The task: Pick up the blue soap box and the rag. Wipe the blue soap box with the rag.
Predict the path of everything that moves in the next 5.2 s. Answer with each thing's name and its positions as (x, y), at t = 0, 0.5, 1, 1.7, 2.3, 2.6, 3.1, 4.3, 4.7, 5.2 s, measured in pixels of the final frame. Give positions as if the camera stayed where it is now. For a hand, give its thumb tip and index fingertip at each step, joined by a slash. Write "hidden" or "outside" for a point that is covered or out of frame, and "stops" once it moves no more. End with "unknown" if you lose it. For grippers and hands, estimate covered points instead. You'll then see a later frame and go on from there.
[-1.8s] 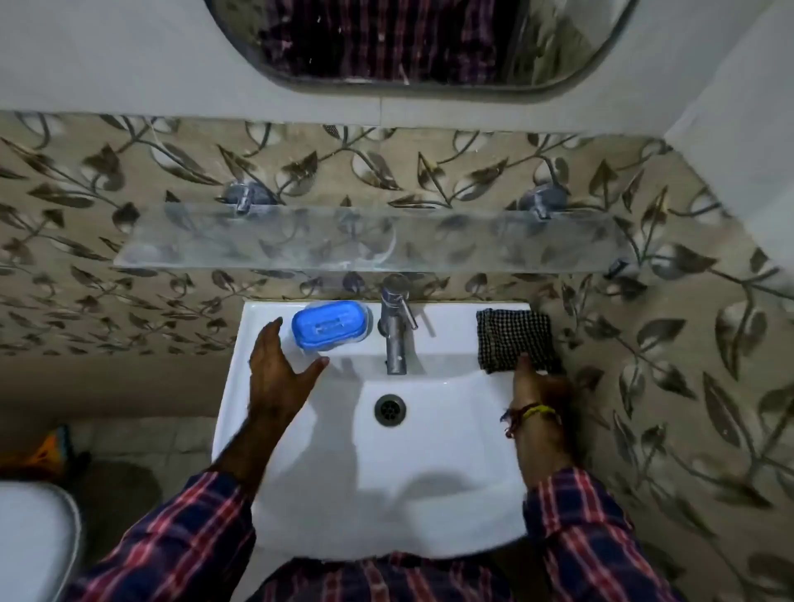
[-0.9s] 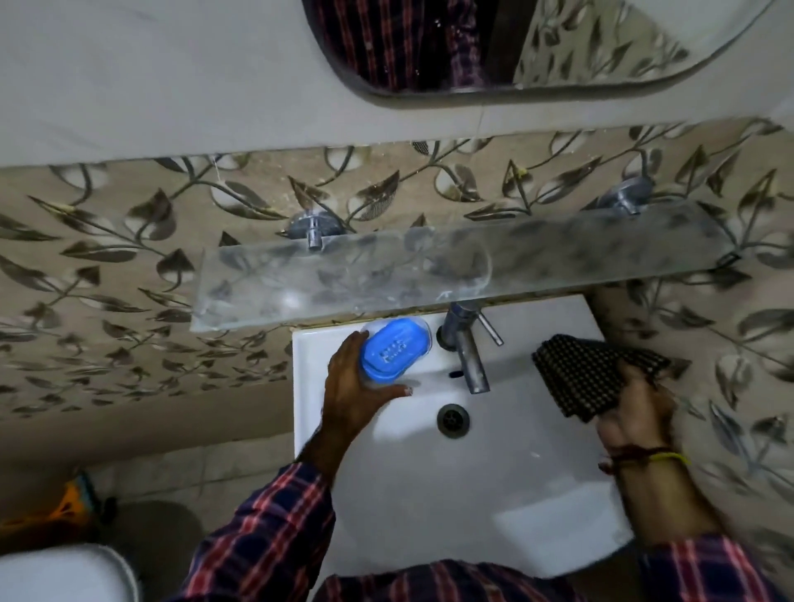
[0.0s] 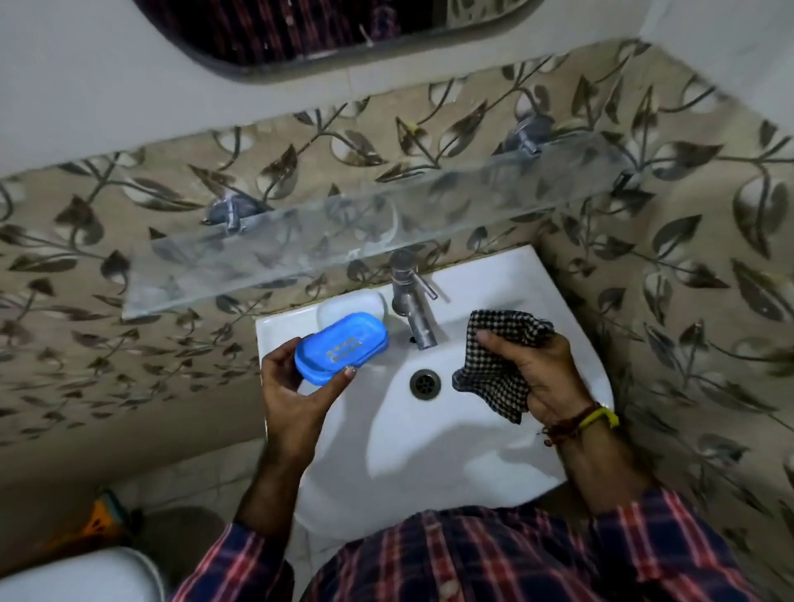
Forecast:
blue plastic soap box: (341, 348) (348, 369) (392, 379) (411, 360) (411, 362) (403, 345) (399, 334) (382, 339) (411, 344) (400, 339)
black and white checkered rag: (501, 362) (469, 331) (447, 354) (450, 359) (446, 349) (440, 351) (435, 363) (419, 372) (466, 358) (448, 371)
left hand: (350, 374)/(305, 344) (315, 329)/(331, 317) (367, 330)/(390, 315) (394, 317)/(418, 306) (383, 314)/(418, 301) (377, 294)/(412, 284) (374, 287)/(409, 278) (351, 281)/(397, 306) (431, 378)/(397, 311) (398, 343)/(398, 299)
right hand: (480, 338)/(482, 329) (444, 325)/(454, 318) (407, 346)/(414, 333) (413, 337)/(414, 317) (412, 342)/(414, 313) (407, 348)/(419, 306) (407, 371)/(416, 322) (393, 386)/(408, 350) (425, 334)/(438, 329) (411, 351)/(414, 337)

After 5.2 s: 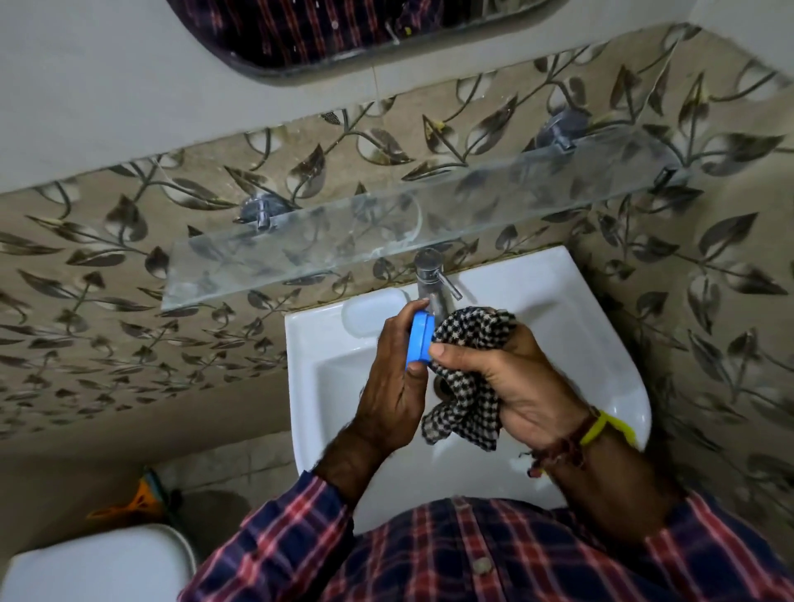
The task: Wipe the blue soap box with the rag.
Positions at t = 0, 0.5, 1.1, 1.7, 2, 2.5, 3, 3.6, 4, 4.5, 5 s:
blue plastic soap box: (421, 339) (415, 338) (422, 322) (428, 331) (432, 353) (418, 339) (397, 332) (422, 360) (430, 365) (425, 360) (430, 354)
black and white checkered rag: (468, 372) (453, 359) (454, 366) (468, 351) (482, 352) (466, 356) (459, 359) (471, 352) (449, 352) (441, 356) (452, 367)
left hand: (418, 343)/(420, 298) (401, 302)/(431, 285) (390, 265)/(443, 277) (380, 300)/(380, 274) (455, 381)/(421, 301) (425, 337)/(411, 291) (357, 299)/(422, 305) (395, 316)/(438, 317) (400, 321)/(446, 312) (391, 317)/(445, 310) (392, 309)/(446, 304)
right hand: (430, 351)/(434, 337) (417, 348)/(434, 315) (417, 371)/(442, 334) (430, 342)/(464, 312) (434, 328)/(443, 313) (426, 335)/(435, 325) (422, 358)/(446, 335) (447, 331)/(458, 315) (432, 341)/(439, 324) (425, 350)/(412, 324) (427, 353)/(427, 346)

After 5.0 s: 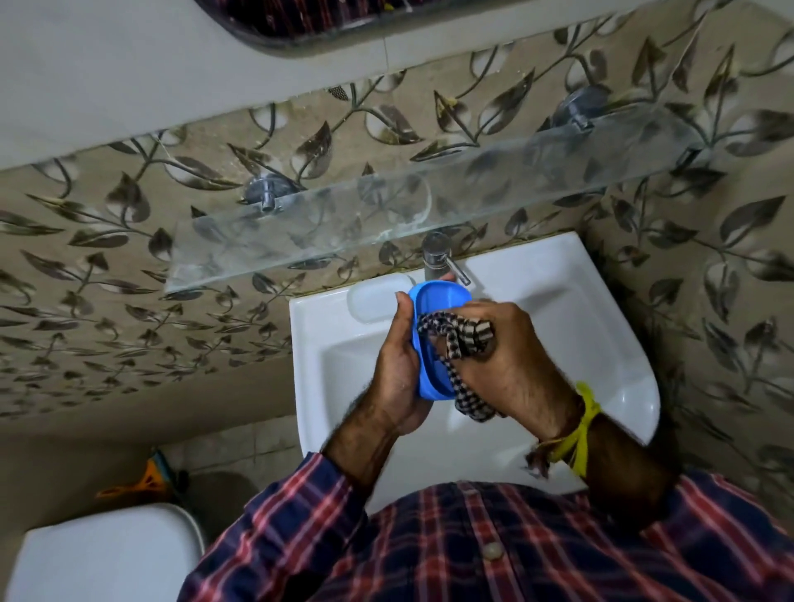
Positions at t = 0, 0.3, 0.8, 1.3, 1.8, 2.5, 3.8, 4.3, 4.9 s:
blue plastic soap box: (438, 340) (433, 326) (418, 314) (423, 326) (434, 342) (423, 337) (423, 323) (431, 314) (402, 313)
black and white checkered rag: (462, 354) (455, 360) (445, 372) (444, 347) (444, 319) (436, 316) (454, 364) (479, 391) (488, 334)
left hand: (400, 294)/(454, 290) (392, 285)/(450, 283) (380, 269)/(441, 274) (380, 282)/(446, 289) (391, 293)/(451, 290) (382, 294)/(440, 287) (396, 273)/(436, 265) (411, 278)/(445, 267) (369, 266)/(413, 261)
right hand: (435, 338)/(436, 331) (435, 353)/(434, 354) (450, 373)/(415, 357) (443, 360)/(417, 320) (453, 324)/(434, 302) (447, 321)/(433, 301) (461, 369)/(432, 359) (437, 376)/(428, 362) (457, 325)/(458, 316)

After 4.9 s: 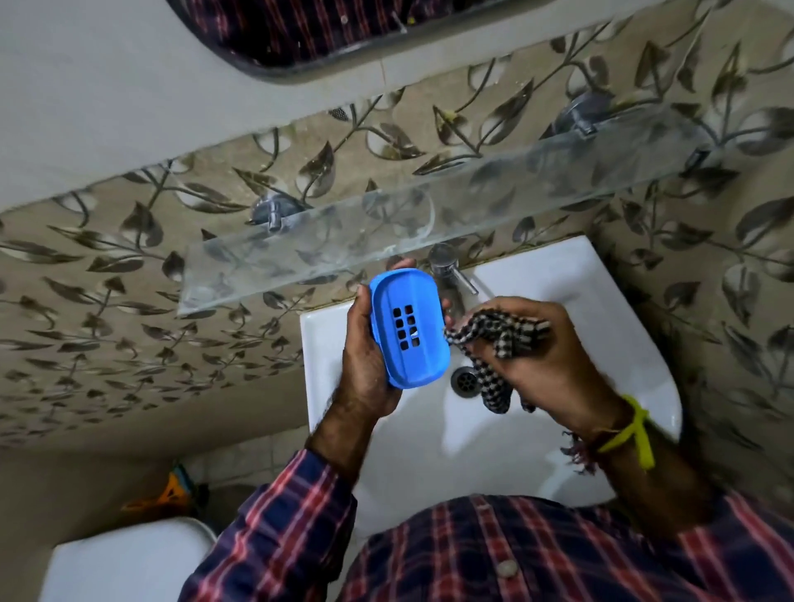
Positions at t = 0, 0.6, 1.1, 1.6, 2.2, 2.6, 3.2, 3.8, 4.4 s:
blue plastic soap box: (409, 328) (422, 322) (421, 329) (420, 374) (409, 361) (412, 347) (415, 327) (414, 321) (418, 333)
black and white checkered rag: (496, 348) (454, 376) (512, 367) (442, 352) (438, 330) (464, 328) (465, 324) (462, 332) (464, 333)
left hand: (374, 282)/(419, 275) (401, 278)/(438, 266) (390, 286)/(436, 282) (427, 348)/(430, 342) (413, 330)/(410, 326) (420, 318)/(417, 307) (423, 307)/(422, 286) (411, 316)/(418, 290) (417, 324)/(411, 314)
right hand: (465, 339)/(465, 330) (469, 384)/(437, 375) (487, 342)/(478, 327) (433, 340)/(413, 309) (413, 320)/(391, 305) (441, 314)/(425, 294) (443, 304)/(436, 277) (458, 316)/(441, 281) (458, 311)/(444, 290)

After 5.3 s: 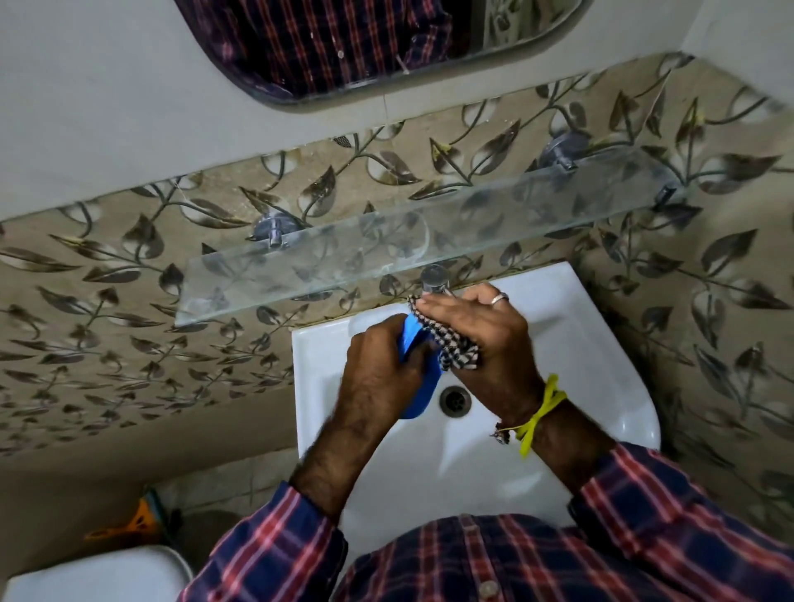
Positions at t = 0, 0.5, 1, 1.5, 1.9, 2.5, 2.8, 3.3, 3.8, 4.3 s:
blue plastic soap box: (421, 362) (414, 335) (422, 341) (414, 333) (417, 320) (423, 312) (430, 305) (441, 304) (434, 303) (433, 316)
black and white checkered rag: (450, 340) (470, 330) (469, 330) (470, 345) (471, 358) (477, 352) (455, 355) (444, 360) (476, 362) (430, 366)
left hand: (425, 340)/(418, 343) (417, 312)/(407, 306) (420, 307)/(413, 302) (413, 303)/(405, 295) (410, 296)/(402, 292) (406, 301)/(402, 289) (420, 296)/(414, 283) (429, 306)/(434, 273) (418, 302)/(416, 280) (427, 328)/(428, 298)
right hand: (439, 323)/(427, 298) (450, 313)/(453, 284) (446, 318)/(449, 295) (444, 329)/(447, 308) (452, 324)/(456, 325) (461, 316)/(467, 321) (456, 325)/(449, 304) (460, 346)/(445, 331) (483, 384)/(459, 344) (439, 354)/(431, 346)

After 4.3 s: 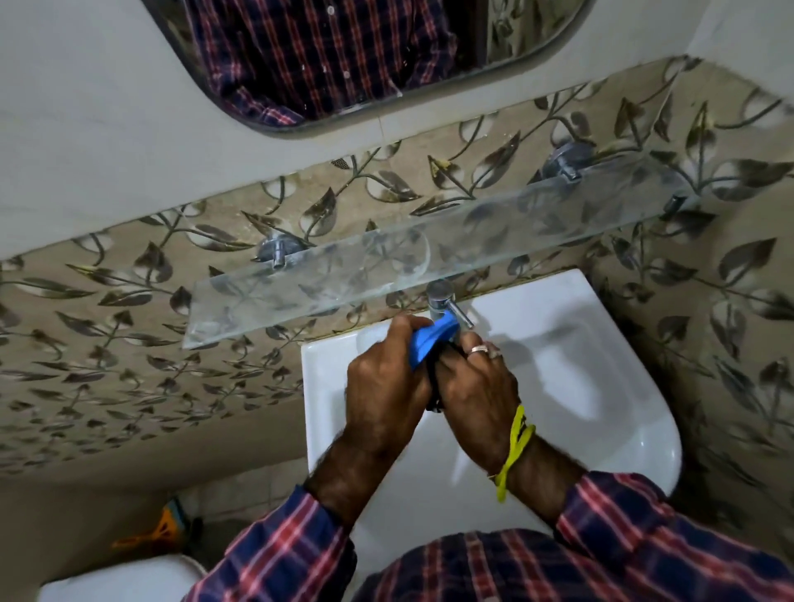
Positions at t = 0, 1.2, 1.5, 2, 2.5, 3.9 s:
blue plastic soap box: (433, 338) (392, 363) (392, 345) (409, 406) (366, 383) (412, 359)
black and white checkered rag: (434, 385) (429, 366) (499, 386) (408, 376) (451, 392) (449, 342)
left hand: (427, 349)/(427, 319) (394, 358)/(385, 352) (381, 345)/(371, 336) (398, 369)/(380, 346) (370, 362)/(335, 341) (415, 347)/(400, 320)
right hand: (444, 372)/(435, 364) (433, 386)/(429, 345) (488, 363)/(486, 339) (417, 388)/(378, 347) (444, 396)/(416, 370) (437, 342)/(431, 299)

